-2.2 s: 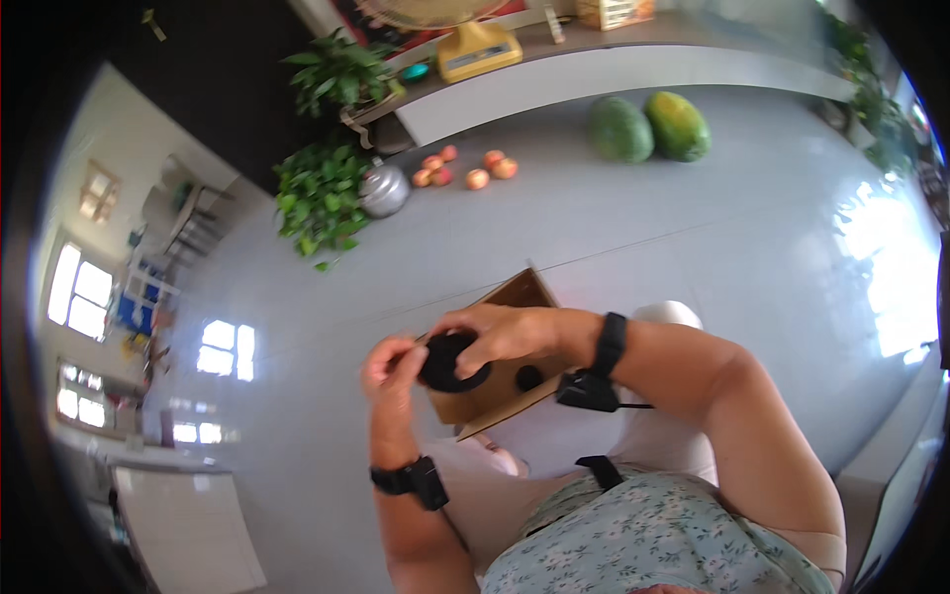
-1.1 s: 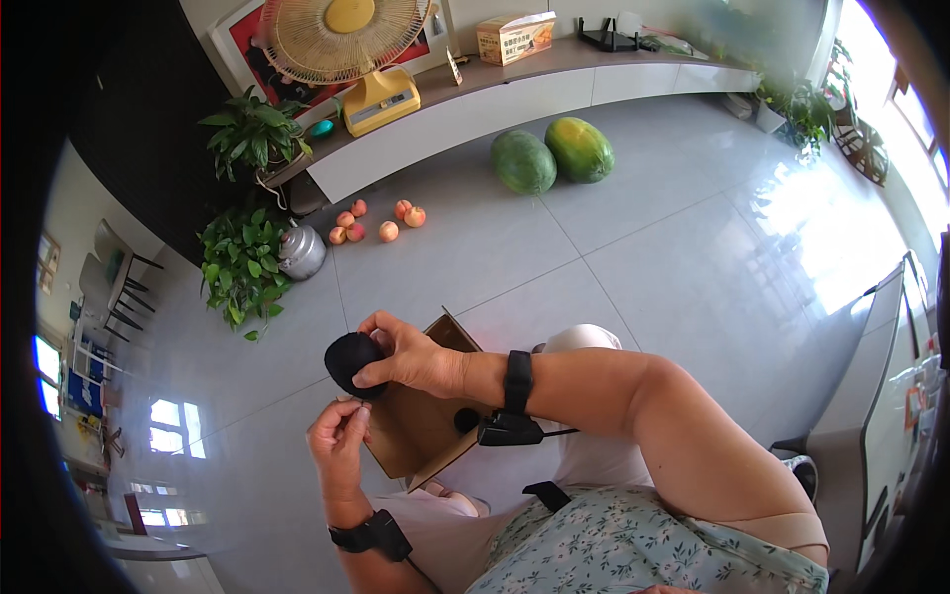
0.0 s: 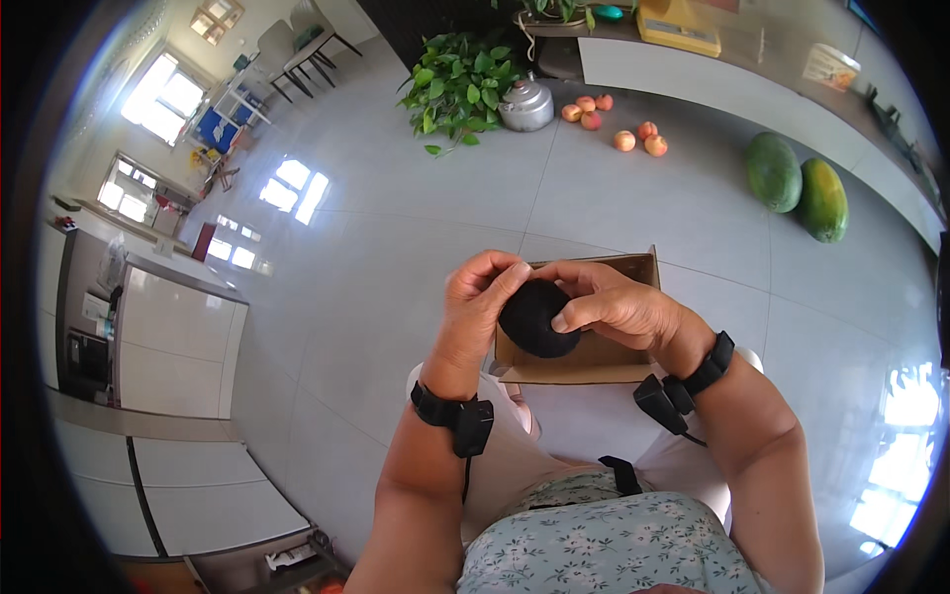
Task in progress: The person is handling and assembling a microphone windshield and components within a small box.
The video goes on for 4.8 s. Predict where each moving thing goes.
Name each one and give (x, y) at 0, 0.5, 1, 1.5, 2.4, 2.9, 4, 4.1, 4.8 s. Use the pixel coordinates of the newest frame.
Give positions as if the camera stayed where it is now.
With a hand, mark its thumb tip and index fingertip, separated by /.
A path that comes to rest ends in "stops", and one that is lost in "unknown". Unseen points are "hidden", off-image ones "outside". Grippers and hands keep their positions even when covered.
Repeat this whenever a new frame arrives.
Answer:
large black ball of thread: (539, 318) (528, 291) (489, 274) (461, 279) (512, 281) (495, 274) (487, 289) (488, 291) (484, 299)
left hand: (522, 269)/(523, 268) (490, 270)/(498, 260) (443, 342)/(436, 334) (453, 484)/(443, 457) (453, 470)/(453, 456) stops
right hand: (559, 323)/(524, 292) (554, 289)/(513, 258) (507, 257)/(481, 266) (475, 270)/(463, 282) (523, 270)/(498, 264) (500, 260)/(483, 262) (494, 273)/(475, 275) (493, 275)/(474, 277) (490, 285)/(468, 283)

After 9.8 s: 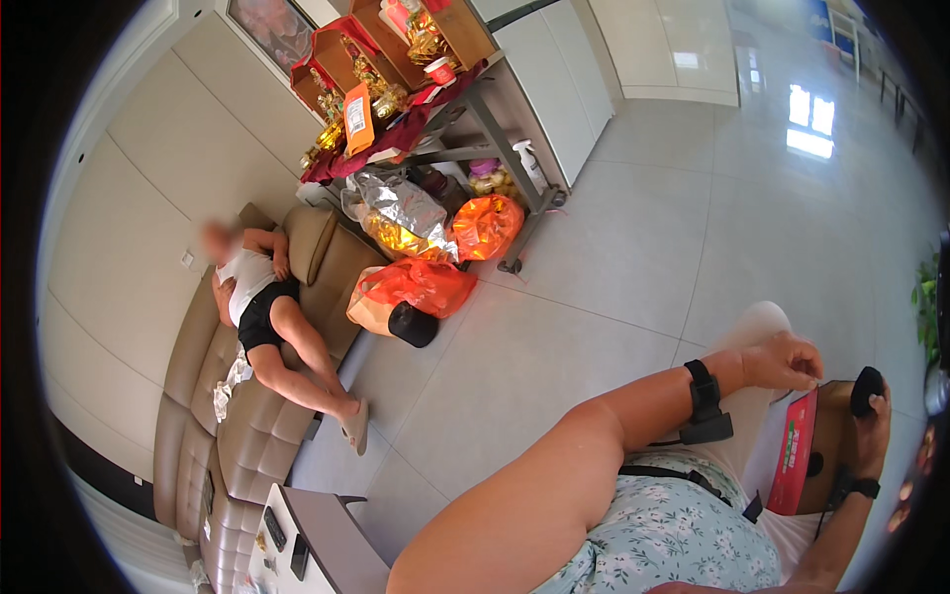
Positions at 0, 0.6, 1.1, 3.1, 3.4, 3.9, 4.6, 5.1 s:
large black ball of thread: (865, 394) (865, 393) (865, 392) (866, 410) (866, 409) (864, 413) (863, 420) (857, 435)
left hand: (809, 388)/(813, 381) (810, 388)/(814, 380) (812, 391)/(816, 382) (815, 410)/(820, 400) (814, 409)/(819, 400) (811, 412)/(819, 403) (813, 422)/(820, 413) (817, 441)/(826, 430)

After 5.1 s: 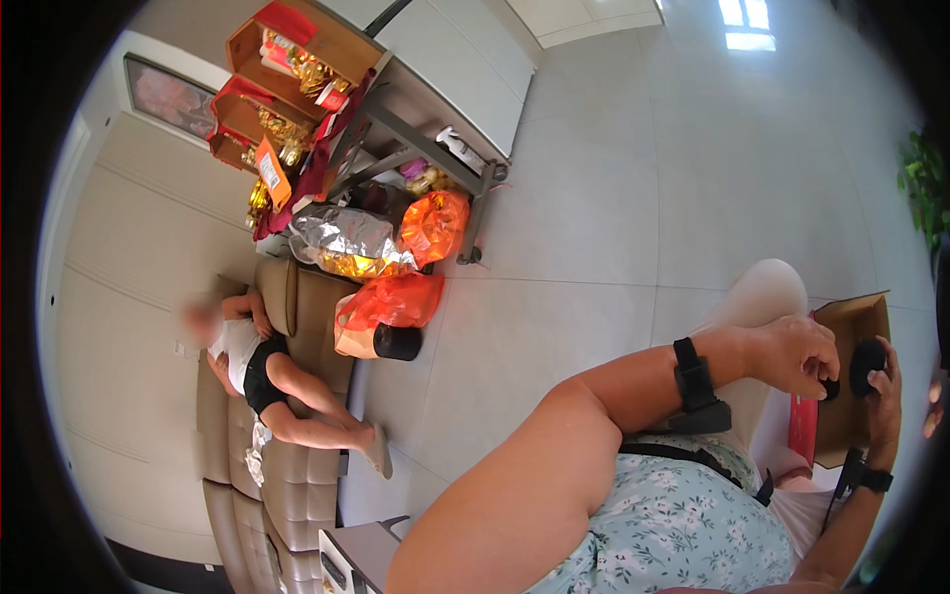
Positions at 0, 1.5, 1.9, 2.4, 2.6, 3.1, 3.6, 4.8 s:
large black ball of thread: (867, 367) (871, 428) (870, 418) (875, 417) (879, 413) (889, 417) (866, 427) (894, 410)
left hand: (816, 397)/(826, 382) (831, 424)/(839, 409) (845, 407)/(850, 395) (891, 373)/(894, 367) (894, 394)/(904, 373) (891, 430)/(916, 391) (874, 441)/(893, 412) (893, 410)/(911, 379)
right hand: (878, 373)/(878, 337) (877, 437)/(887, 401) (877, 430)/(885, 389) (877, 433)/(889, 393) (884, 429)/(897, 389) (893, 443)/(909, 389) (870, 455)/(881, 397) (898, 435)/(913, 382)

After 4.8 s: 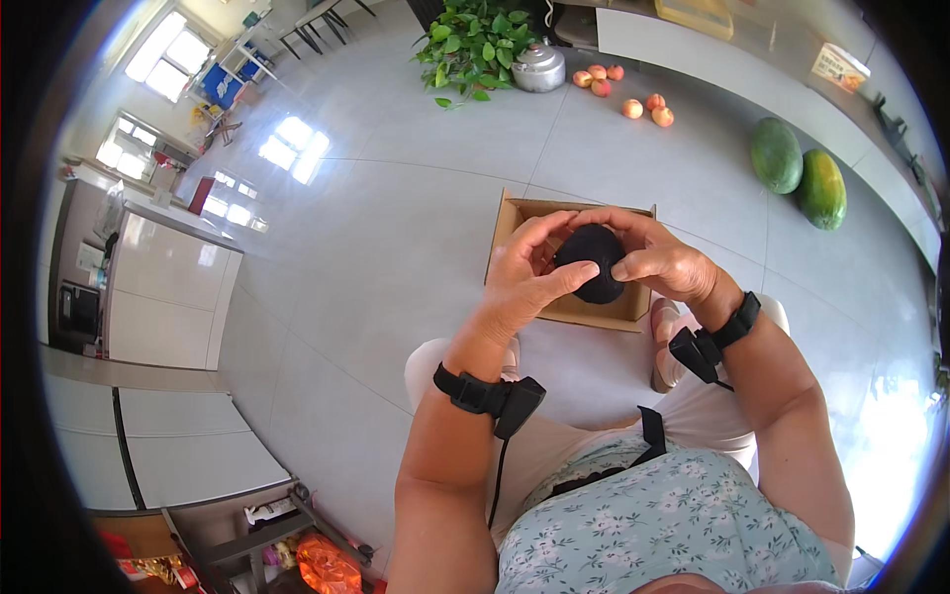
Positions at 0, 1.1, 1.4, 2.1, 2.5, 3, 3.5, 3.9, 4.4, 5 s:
large black ball of thread: (591, 264) (612, 206) (587, 226) (600, 217) (573, 296) (579, 259) (594, 219) (582, 253) (571, 280) (589, 222)
left hand: (589, 268)/(573, 218) (597, 261)/(592, 221) (591, 272)/(584, 253) (591, 270)/(587, 270) (561, 250)/(555, 252) (547, 244)/(550, 249) (576, 272)/(572, 276) (551, 251)/(552, 254) (539, 239)/(541, 248) (581, 273)/(577, 274)
right hand: (617, 271)/(573, 223) (649, 199)/(597, 181) (603, 220)/(597, 194) (586, 224)/(602, 187) (585, 313)/(555, 273) (604, 270)/(572, 227) (601, 221)/(607, 191) (583, 280)/(576, 221) (591, 290)/(561, 237) (590, 239)/(606, 195)

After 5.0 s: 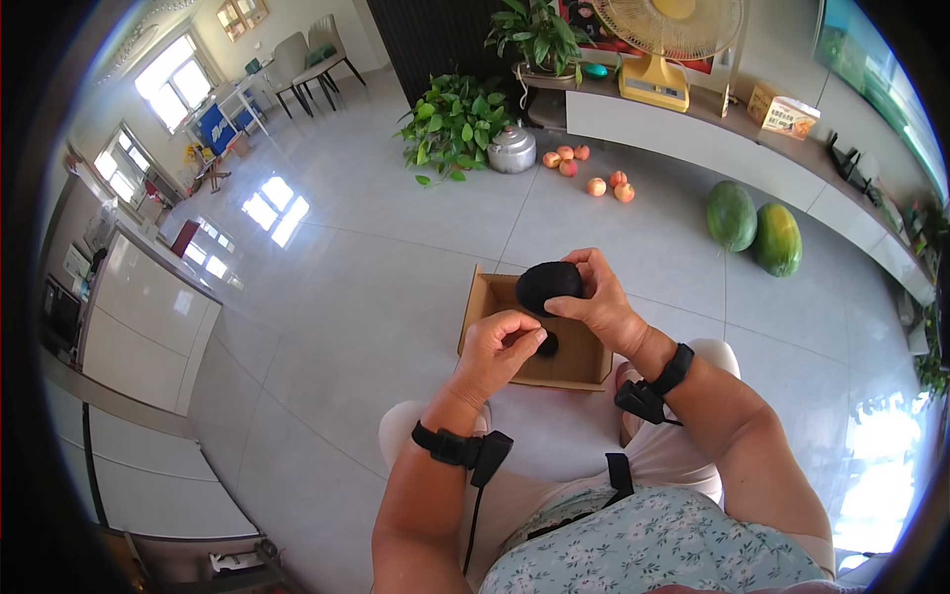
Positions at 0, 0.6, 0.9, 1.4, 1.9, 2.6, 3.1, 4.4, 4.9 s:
large black ball of thread: (549, 288) (540, 335) (552, 299) (574, 262) (547, 324) (536, 331) (555, 280) (537, 329) (554, 294)
left hand: (542, 331)/(539, 333) (515, 310)/(517, 316) (526, 319)/(525, 323) (537, 332)/(530, 334) (522, 321)/(521, 323) (512, 315)/(513, 319) (532, 327)/(530, 327) (505, 307)/(506, 313) (536, 331)/(530, 332)
right hand: (550, 302)/(564, 264) (560, 353)/(531, 304) (576, 305)/(552, 272) (581, 261)/(593, 246) (552, 348)/(539, 298) (559, 341)/(526, 298) (569, 280)/(567, 260) (560, 326)/(535, 299) (566, 287)/(548, 276)

